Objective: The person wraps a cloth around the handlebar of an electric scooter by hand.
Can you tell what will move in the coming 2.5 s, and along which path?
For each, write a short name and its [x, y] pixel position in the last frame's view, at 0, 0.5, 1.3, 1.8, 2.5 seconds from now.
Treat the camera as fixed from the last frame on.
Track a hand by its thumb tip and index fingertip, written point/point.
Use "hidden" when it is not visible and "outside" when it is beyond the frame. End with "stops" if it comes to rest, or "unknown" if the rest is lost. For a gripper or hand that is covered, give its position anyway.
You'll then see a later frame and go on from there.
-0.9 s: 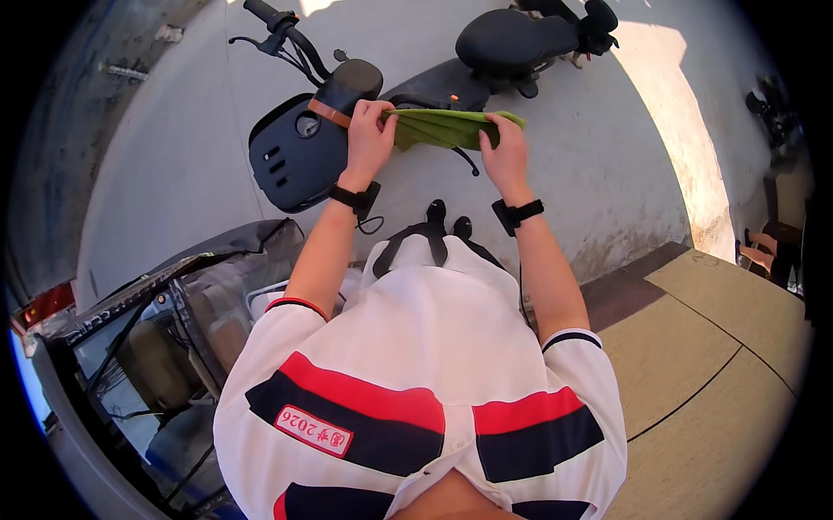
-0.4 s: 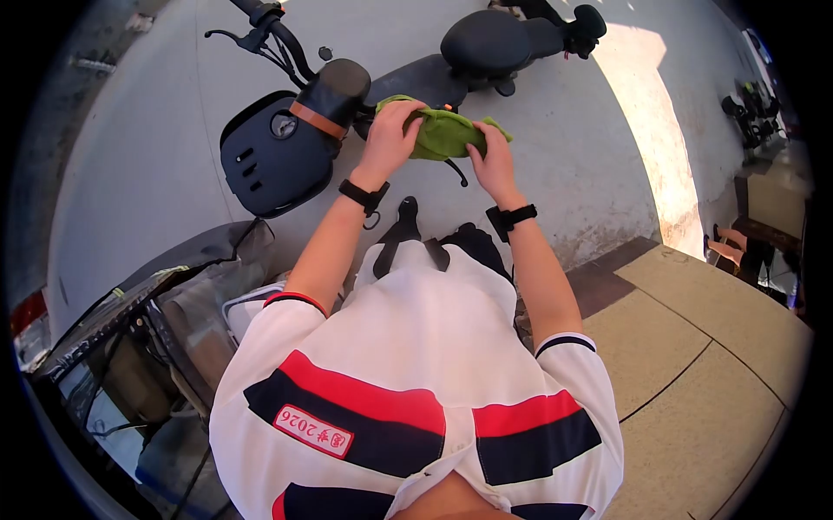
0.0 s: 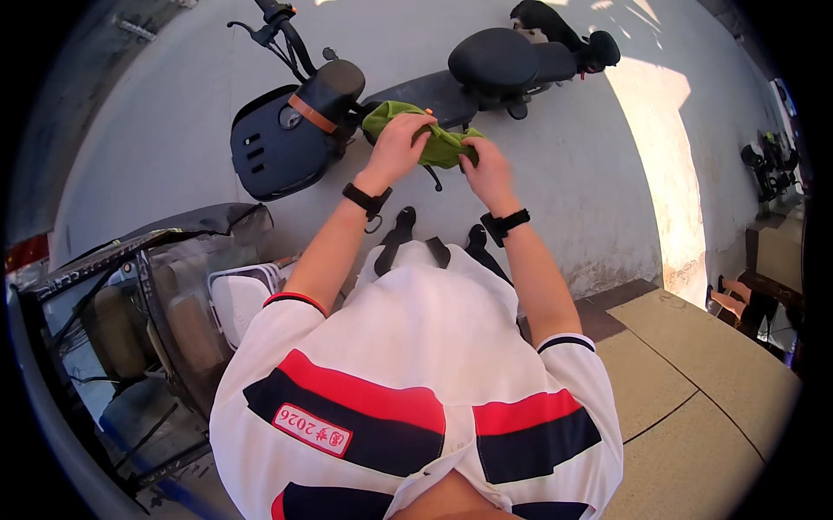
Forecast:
green cloth: [435, 143] [459, 176] [447, 168] [439, 158] [430, 147]
left hand: [428, 137]/[434, 120] [425, 185]/[421, 178] [418, 171]/[422, 149] [430, 188]/[438, 176] [422, 155]/[400, 123]
right hand: [462, 157]/[467, 143] [491, 174]/[494, 162] [478, 172]/[469, 151] [450, 157]/[439, 129] [450, 153]/[445, 126]

